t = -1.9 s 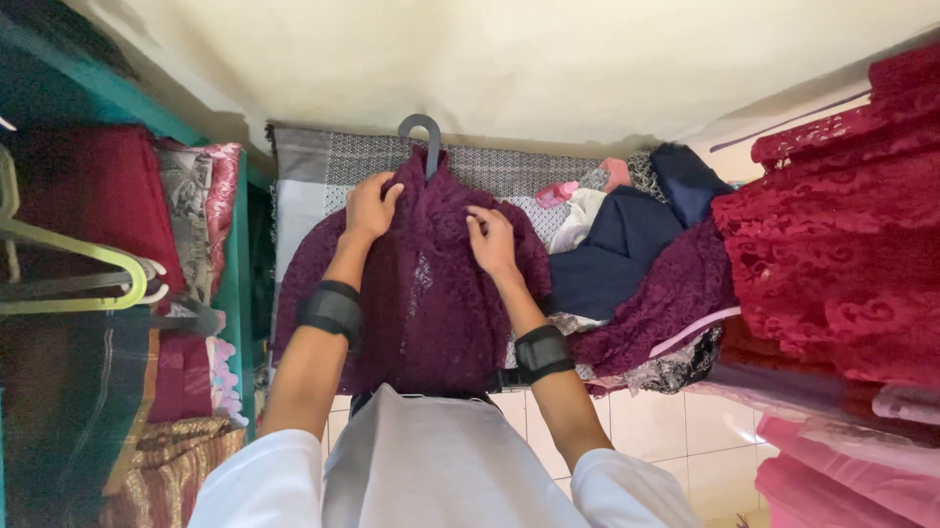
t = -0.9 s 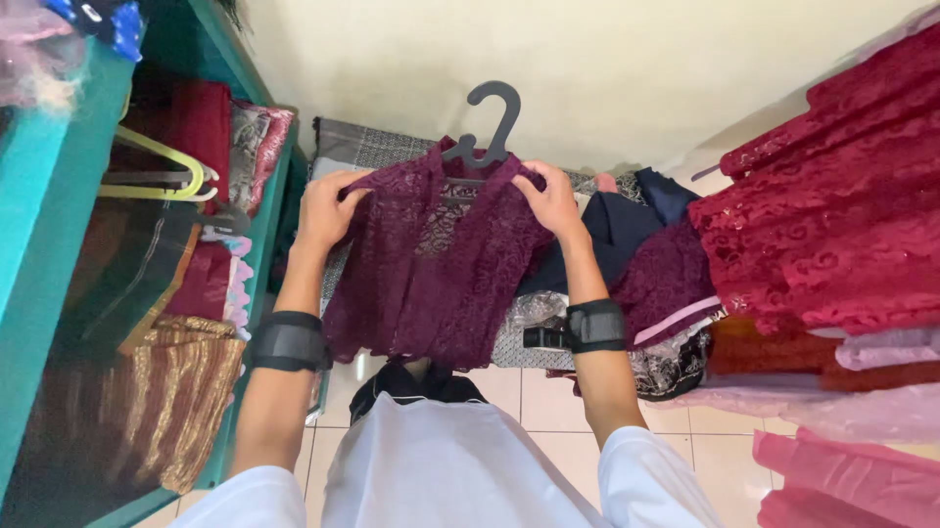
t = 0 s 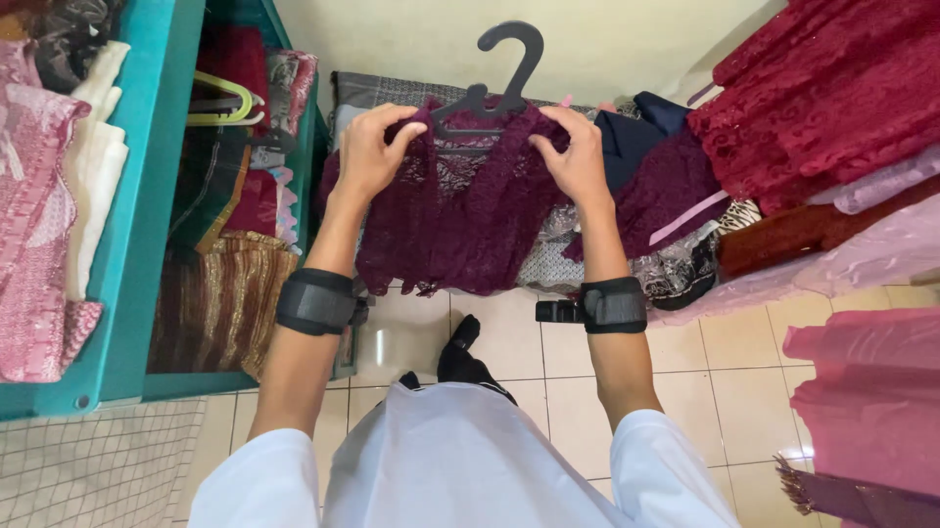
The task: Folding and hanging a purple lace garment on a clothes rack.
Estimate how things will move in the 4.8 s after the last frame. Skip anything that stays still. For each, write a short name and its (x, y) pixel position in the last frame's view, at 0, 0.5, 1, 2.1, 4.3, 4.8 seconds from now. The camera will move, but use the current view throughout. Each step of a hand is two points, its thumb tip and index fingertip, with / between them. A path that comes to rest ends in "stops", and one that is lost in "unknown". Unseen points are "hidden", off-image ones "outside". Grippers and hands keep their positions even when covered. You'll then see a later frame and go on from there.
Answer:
purple lace blouse: (458, 202) (461, 190) (462, 190) (459, 181) (703, 131) (860, 128)
dark gray plastic hanger: (499, 100) (486, 83) (517, 86) (508, 46) (795, 0) outside
left hand: (422, 125)/(413, 110) (407, 109)/(398, 90) (445, 107)/(435, 86) (421, 61)/(412, 47) unknown
right hand: (533, 139)/(545, 112) (568, 135)/(583, 103) (524, 98)/(540, 88) (577, 108)/(582, 78) (915, 60)/(938, 52) outside

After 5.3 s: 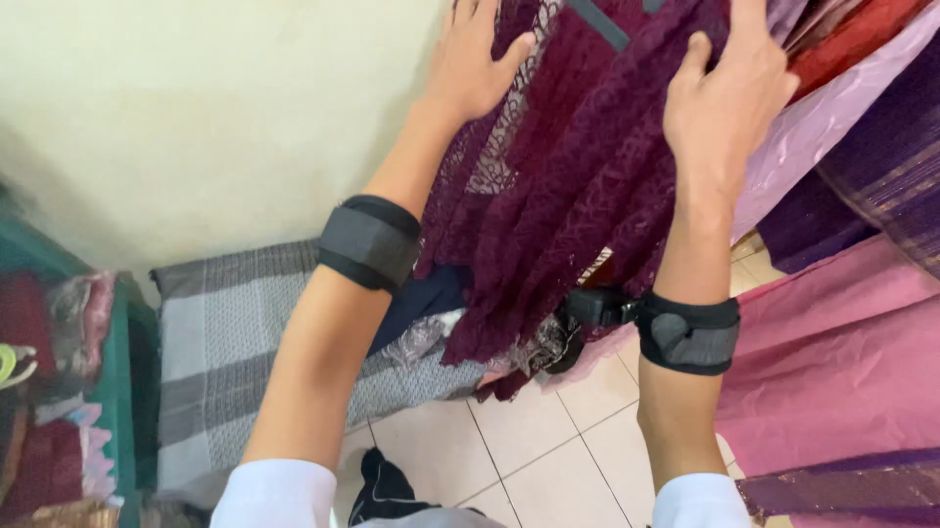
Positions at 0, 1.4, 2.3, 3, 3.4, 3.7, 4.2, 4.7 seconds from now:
purple lace blouse: (566, 161) (544, 148) (596, 58) outside outside (615, 6) (585, 121) (585, 121)
dark gray plastic hanger: (605, 21) outside outside outside outside outside outside hidden
right hand: (702, 30)/outside (642, 16)/(655, 5) outside outside outside outside outside (451, 79)/(459, 63)

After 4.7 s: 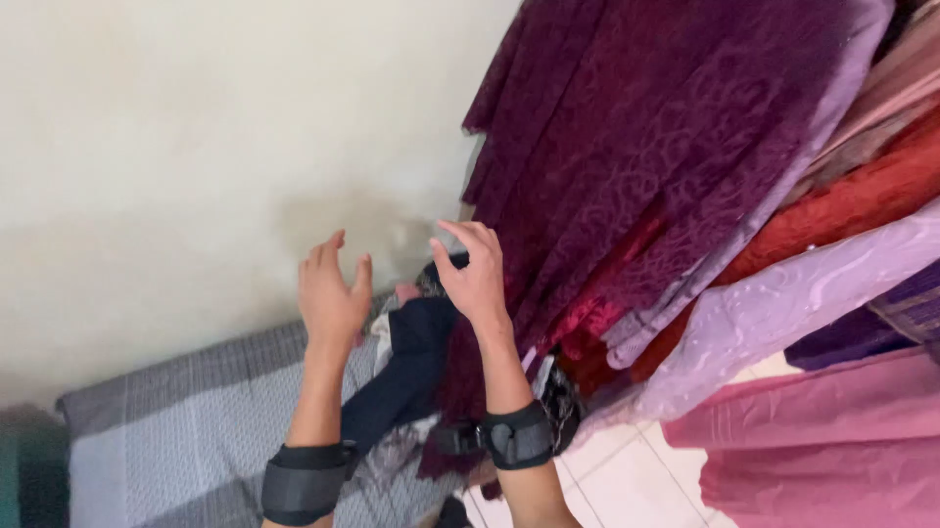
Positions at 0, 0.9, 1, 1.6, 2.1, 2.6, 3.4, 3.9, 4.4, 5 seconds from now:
second purple lace garment: (470, 381) (470, 381) (470, 381) (482, 340) (450, 344) (349, 461) outside outside outside (220, 524)
left hand: (364, 261)/(340, 233) (372, 372)/(360, 356) (381, 366)/(369, 350) (367, 385)/(351, 372) (321, 435)/(307, 418) outside/(232, 507) outside outside outside outside
right hand: (432, 245)/(440, 225) (438, 374)/(453, 347) (450, 358)/(467, 335) (498, 330)/(505, 323) (419, 369)/(427, 358) (239, 527)/(247, 503) outside (244, 403)/(217, 388) (276, 351)/(270, 340) outside/(337, 500)

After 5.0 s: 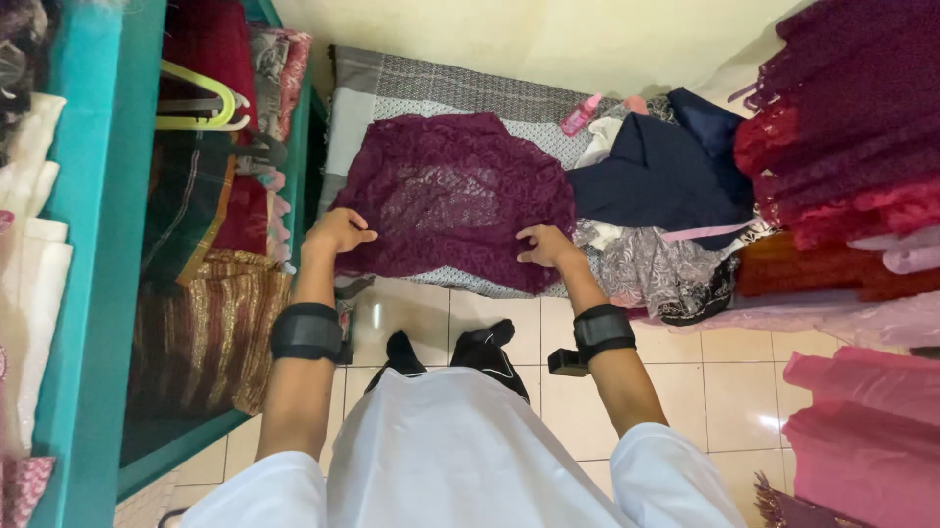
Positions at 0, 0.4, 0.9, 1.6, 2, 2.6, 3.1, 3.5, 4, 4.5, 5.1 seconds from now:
second purple lace garment: (452, 195) (451, 195) (443, 186) (426, 189) (445, 78) (427, 29) (437, 181) (456, 283) (484, 363) (454, 246) (459, 188)
left hand: (375, 240)/(364, 228) (367, 231)/(333, 205) (380, 242)/(368, 230) (342, 225)/(332, 217) outside outside (340, 106)/(316, 103) (365, 274)/(347, 256) (324, 287)/(306, 277) (314, 131)/(299, 127) (393, 105)/(369, 85)
right hand: (519, 261)/(518, 236) (528, 219)/(537, 187) (478, 168)/(475, 147) (428, 122)/(418, 98) outside (594, 17)/(597, 2) (563, 121)/(570, 127) (571, 241)/(587, 235) (629, 303)/(650, 296) (583, 158)/(601, 148) (535, 107)/(545, 101)

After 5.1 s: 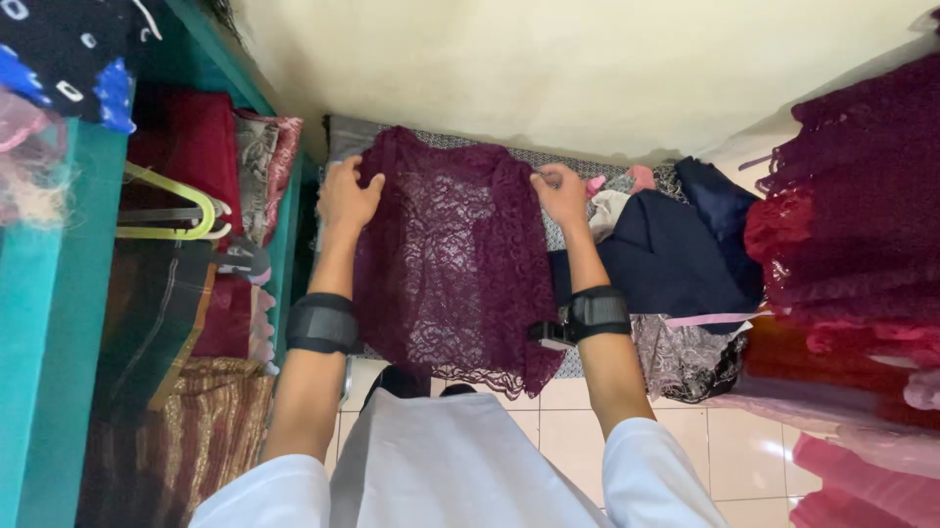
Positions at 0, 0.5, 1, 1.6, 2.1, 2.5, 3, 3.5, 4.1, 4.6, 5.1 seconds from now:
second purple lace garment: (448, 261) (434, 247) (417, 257) (414, 244) (423, 238) (422, 239) (419, 240) (425, 240) stops
left hand: (381, 180)/(357, 159) (390, 270)/(357, 243) (361, 297)/(343, 273) (370, 267)/(349, 248) (384, 231)/(368, 213) (400, 222)/(385, 205) (395, 225)/(380, 208) (397, 224)/(383, 207) (383, 199)/(370, 181) (384, 199)/(367, 174) (377, 200)/(357, 175)
right hand: (530, 180)/(542, 172) (492, 237)/(511, 226) (433, 273)/(434, 257) (446, 192)/(462, 174) (528, 188)/(532, 188) (519, 199)/(524, 193) (482, 197)/(479, 186) (494, 189)/(505, 176) (537, 162)/(542, 159) (516, 203)/(528, 192) (510, 188)/(525, 181)

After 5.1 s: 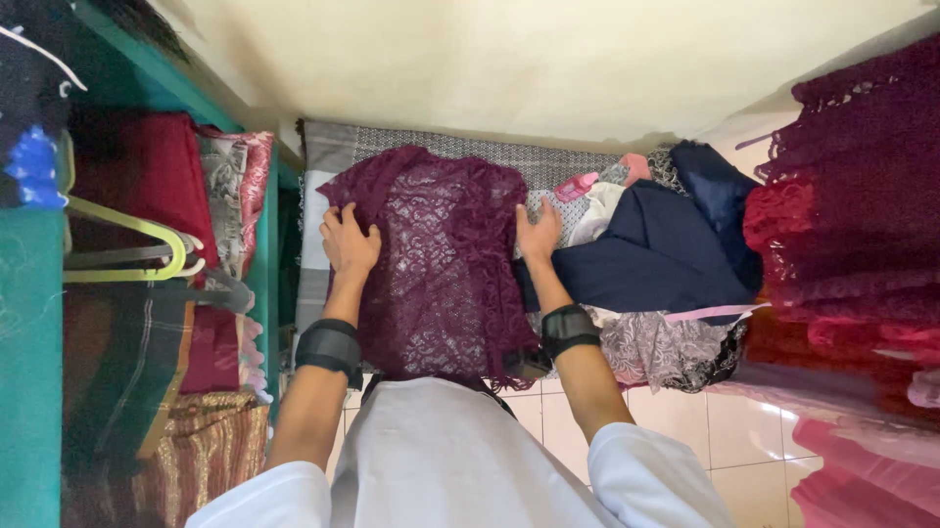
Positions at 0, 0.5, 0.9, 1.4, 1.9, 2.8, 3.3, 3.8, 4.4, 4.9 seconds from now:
second purple lace garment: (433, 264) (441, 268) (452, 284) (439, 292) (436, 313) (424, 356) (414, 375) (404, 367) (416, 304) (425, 282)
left hand: (374, 228)/(351, 203) (374, 235)/(348, 209) (385, 252)/(360, 226) (404, 283)/(383, 260) (418, 360)/(400, 336) (394, 439)/(381, 415) (374, 459)/(360, 436) (376, 453)/(363, 429) (437, 307)/(424, 283) (444, 212)/(436, 208)
right hand: (516, 205)/(533, 197) (549, 191)/(552, 192) (543, 191)/(551, 182) (508, 310)/(516, 283) (508, 369)/(516, 350) (500, 418)/(511, 403) (449, 498)/(448, 483) (425, 417)/(442, 392) (485, 283)/(487, 262) (503, 215)/(505, 210)

